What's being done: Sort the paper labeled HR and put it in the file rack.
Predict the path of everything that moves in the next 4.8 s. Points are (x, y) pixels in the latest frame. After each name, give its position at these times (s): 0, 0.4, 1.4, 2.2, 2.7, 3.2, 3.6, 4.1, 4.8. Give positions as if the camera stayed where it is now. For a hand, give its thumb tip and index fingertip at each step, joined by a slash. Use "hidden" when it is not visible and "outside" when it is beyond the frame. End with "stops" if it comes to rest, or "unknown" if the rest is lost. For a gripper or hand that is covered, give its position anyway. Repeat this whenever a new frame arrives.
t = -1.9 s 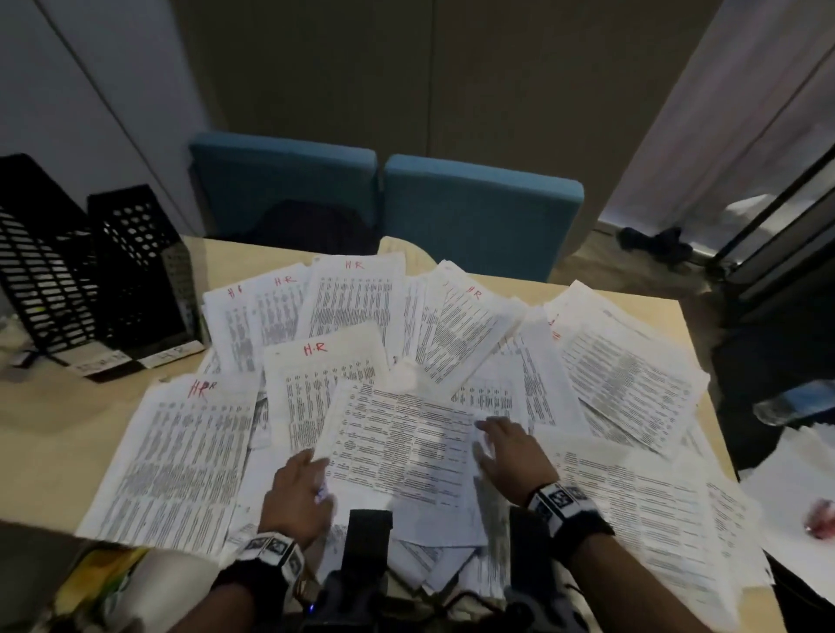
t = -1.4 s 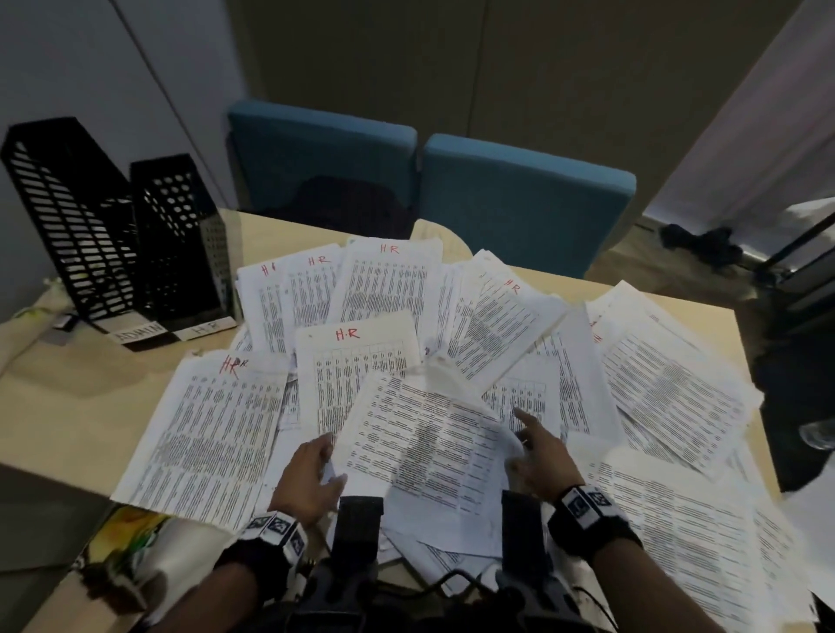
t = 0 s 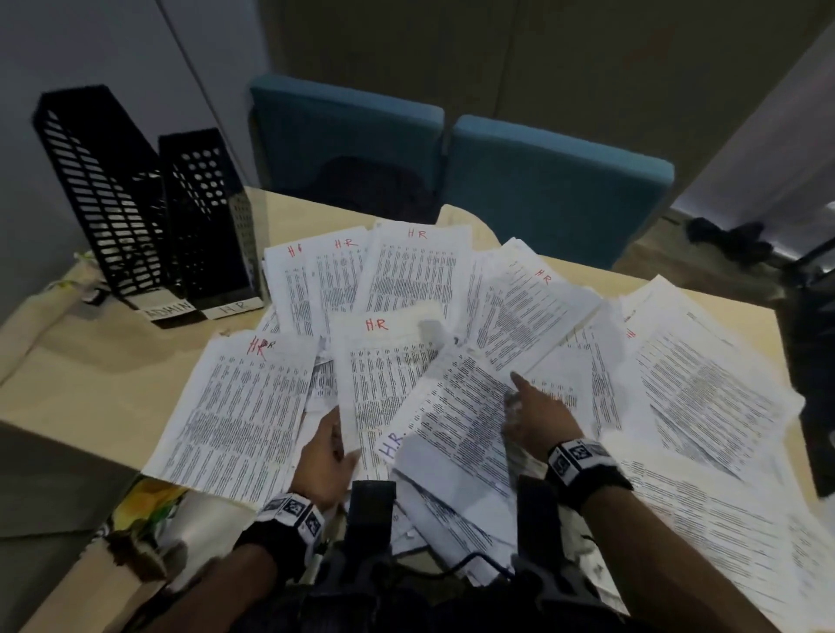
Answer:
stack of HR papers: (457, 437) (457, 434) (465, 444) (451, 457) (436, 446) (443, 422) (434, 416) (405, 448) (393, 440)
sheet marked H-R in red: (378, 385) (364, 388) (405, 485) hidden hidden hidden hidden hidden hidden
left hand: (357, 450)/(346, 408) (347, 449)/(341, 426) (398, 474)/(394, 470) (364, 441)/(366, 429) (357, 384)/(370, 415) (374, 393)/(331, 362) (410, 397)/(394, 378) (366, 381)/(324, 331) (375, 358)/(356, 323)
right hand: (503, 414)/(513, 373) (510, 428)/(526, 393) (529, 416)/(527, 412) (530, 414)/(530, 410) (504, 409)/(509, 402) (502, 390)/(499, 390) (469, 385)/(474, 378) (437, 421)/(456, 403) (426, 388)/(461, 354)

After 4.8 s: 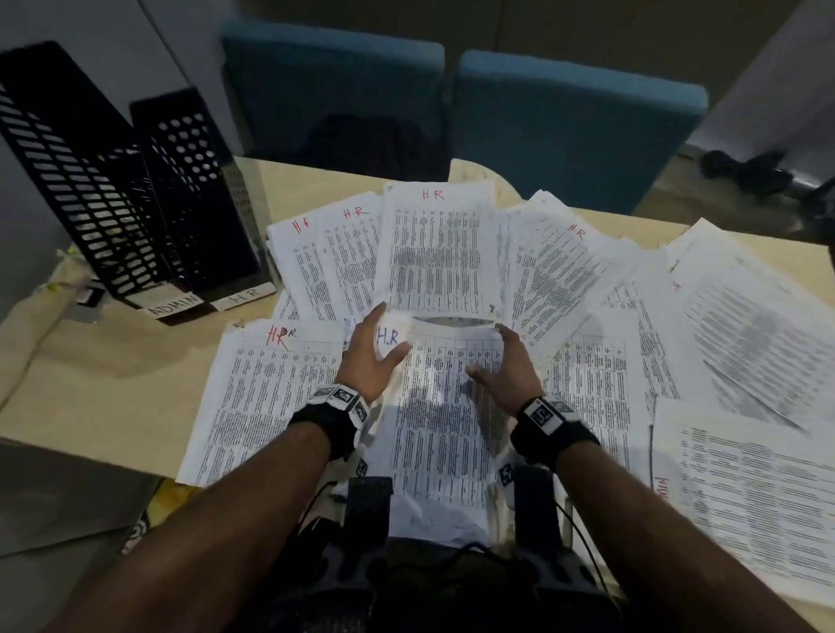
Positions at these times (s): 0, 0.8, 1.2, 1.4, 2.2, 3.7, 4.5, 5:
stack of HR papers: (437, 424) (435, 428) (434, 426) (421, 417) (452, 366) (517, 325) (484, 321) (474, 326)
sheet with overwritten red HR label: (261, 398) (261, 398) (261, 398) (261, 398) (282, 425) (421, 285) (374, 293) (369, 302)
sheet marked H-R in red: (437, 251) (437, 251) (437, 251) (437, 251) (437, 251) (440, 188) (383, 203) (372, 204)
overlapping sheets marked HR in red: (326, 258) (326, 258) (326, 258) (326, 258) (326, 258) (326, 258) (302, 228) (307, 225)
left hand: (411, 340)/(383, 303) (410, 330)/(406, 317) (397, 330)/(393, 321) (373, 329)/(365, 322) (229, 378)/(217, 383) (405, 246)/(375, 232) (361, 272)/(282, 277) (346, 282)/(291, 268)
right hand: (466, 366)/(499, 325) (470, 343)/(472, 327) (464, 352)/(501, 319) (454, 387)/(467, 381) (491, 341)/(494, 336) (561, 302)/(567, 295) (527, 299)/(528, 302) (520, 301)/(522, 308)

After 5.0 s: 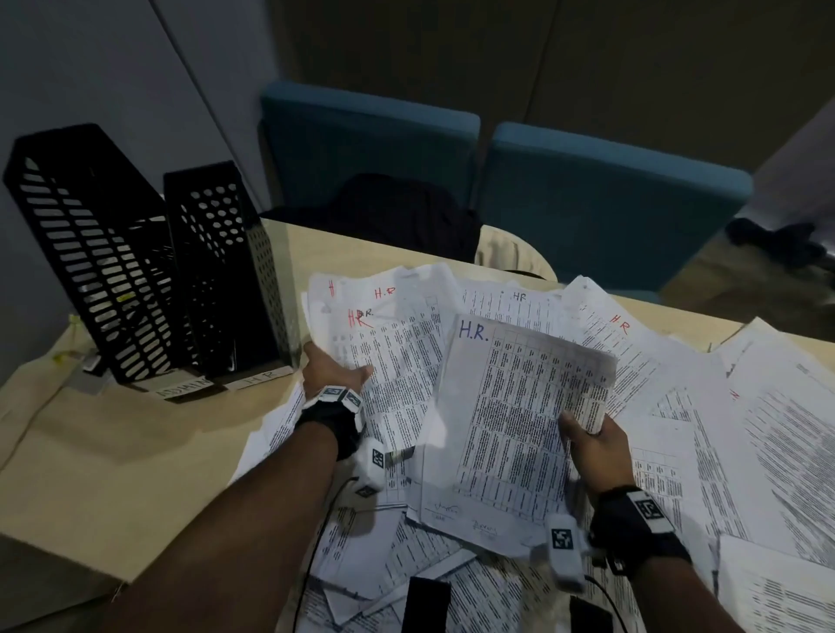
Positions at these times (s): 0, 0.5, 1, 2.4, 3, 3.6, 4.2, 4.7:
stack of HR papers: (509, 431) (528, 433) (473, 494) (462, 549) (460, 543) (460, 541) (453, 554) (444, 544)
sheet with overwritten red HR label: (391, 385) (369, 393) (382, 435) hidden hidden hidden hidden hidden
overlapping sheets marked HR in red: (333, 300) (332, 267) hidden hidden hidden hidden hidden hidden
left hand: (370, 367)/(312, 347) (336, 344)/(325, 348) (403, 465)/(396, 476) (419, 449)/(414, 426) (416, 437)/(416, 421) (413, 445)/(399, 409) (397, 494)/(391, 471) (353, 469)/(343, 488)
right hand: (564, 410)/(564, 415) (581, 415)/(583, 417) (528, 474)/(536, 455) (500, 499)/(519, 469) (510, 480)/(510, 494) (511, 480)/(515, 481) (492, 511)/(510, 536) (496, 511)/(505, 490)

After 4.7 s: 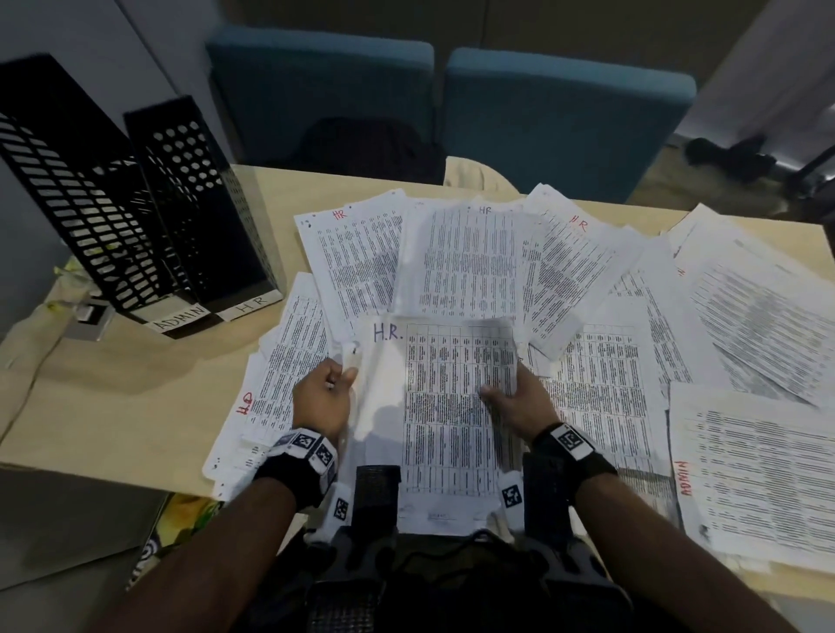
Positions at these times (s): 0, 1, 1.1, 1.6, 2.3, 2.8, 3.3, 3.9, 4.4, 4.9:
stack of HR papers: (437, 418) (501, 408) (441, 416) (455, 426) (455, 430) (455, 428) (452, 433) (448, 429) (454, 428) (458, 415)
sheet with overwritten red HR label: hidden (414, 383) (437, 416) (455, 435) (455, 434) (455, 432) (452, 433) (448, 429) (454, 428) (458, 415)
left hand: (349, 367)/(342, 383) (344, 299)/(340, 304) (371, 332)/(364, 336) (412, 344)/(381, 312) (434, 341)/(427, 320) (426, 347)/(422, 318) (412, 347)/(410, 315) (413, 341)/(389, 303) (431, 340)/(411, 312) (435, 362)/(429, 356)
right hand: (479, 386)/(486, 370) (504, 361)/(503, 373) (517, 347)/(503, 365) (495, 388)/(503, 383) (484, 356)/(496, 326) (489, 353)/(498, 334) (482, 361)/(499, 302) (499, 349)/(506, 327) (504, 335)/(503, 330) (512, 328)/(517, 326)

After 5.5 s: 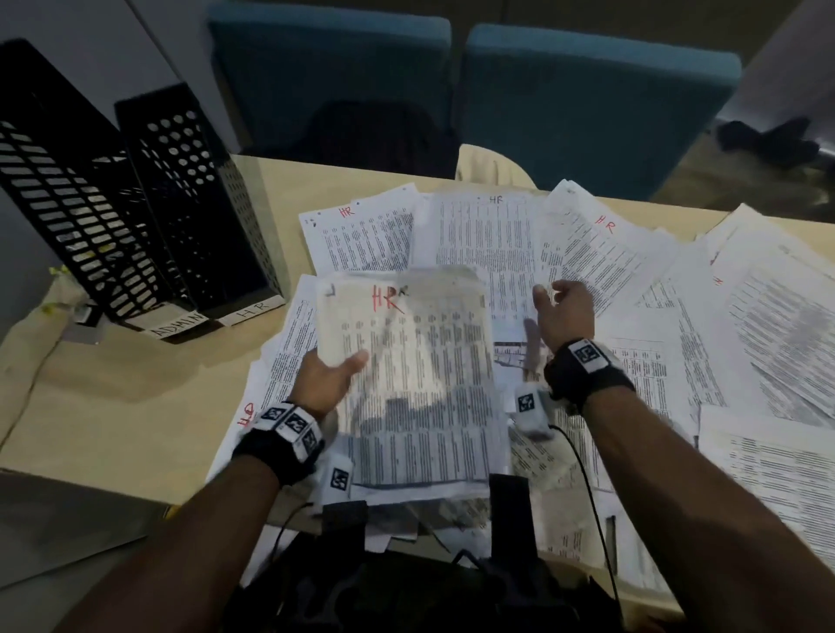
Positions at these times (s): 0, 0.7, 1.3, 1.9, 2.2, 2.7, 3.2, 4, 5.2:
stack of HR papers: (411, 385) (378, 365) (346, 373) (373, 379) (370, 382) (357, 383) (340, 386) (333, 388) (347, 381)
sheet with overwritten red HR label: (411, 381) (381, 359) (341, 367) hidden hidden hidden hidden hidden hidden
sheet marked HR in dark ink: (480, 248) (465, 276) (431, 324) (375, 363) (369, 369) (356, 373) (338, 379) (328, 381) (345, 371)
sheets marked HR in red and black: hidden hidden (476, 261) (476, 261) (476, 261) (463, 271) (465, 275) (366, 270) (528, 212)
hole-punched sheet marked HR in red: (361, 238) (361, 238) (361, 238) (361, 238) (361, 238) (361, 238) (361, 238) (361, 238) (411, 198)
left hand: (367, 352)/(359, 339) (327, 335)/(313, 335) (322, 331)/(319, 348) (338, 343)/(330, 334) (340, 347)/(331, 343) (306, 358)/(290, 359) (281, 369)/(268, 364) (278, 370)/(256, 367) (295, 361)/(285, 363)
right hand: (537, 283)/(553, 285) (507, 302)/(526, 287) (485, 349)/(501, 316) (424, 377)/(454, 308) (421, 368)/(439, 322) (506, 319)/(562, 303) (520, 328)/(549, 309) (443, 290)/(472, 273) (573, 255)/(600, 269)

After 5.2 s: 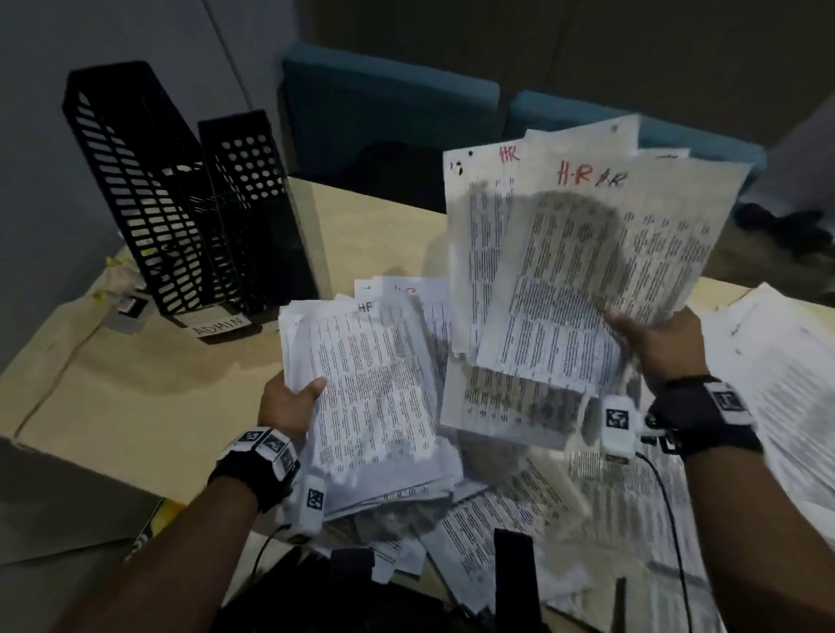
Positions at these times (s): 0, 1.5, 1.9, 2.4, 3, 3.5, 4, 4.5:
stack of HR papers: (369, 402) (416, 424) (416, 425) (377, 431) (384, 429) (420, 420) (418, 410) (416, 410)
sheets marked HR in red and black: (594, 268) (643, 278) (611, 187) (517, 316) (491, 332) (432, 411) (424, 397) (424, 380)
hole-punched sheet marked HR in red: (480, 241) (532, 234) (457, 152) (421, 299) (409, 335) hidden hidden hidden
left hand: (324, 376)/(312, 376) (368, 399)/(356, 393) (369, 401)/(353, 390) (371, 399)/(354, 387) (385, 423)/(361, 386) (374, 390)/(357, 370) (359, 398)/(345, 376) (377, 352)/(345, 321)
right hand: (606, 310)/(631, 326) (665, 312)/(676, 305) (626, 239)/(625, 231) (548, 335)/(552, 332) (542, 340)/(544, 338) (493, 407)/(499, 381) (475, 378)/(493, 363) (488, 374)/(487, 337)

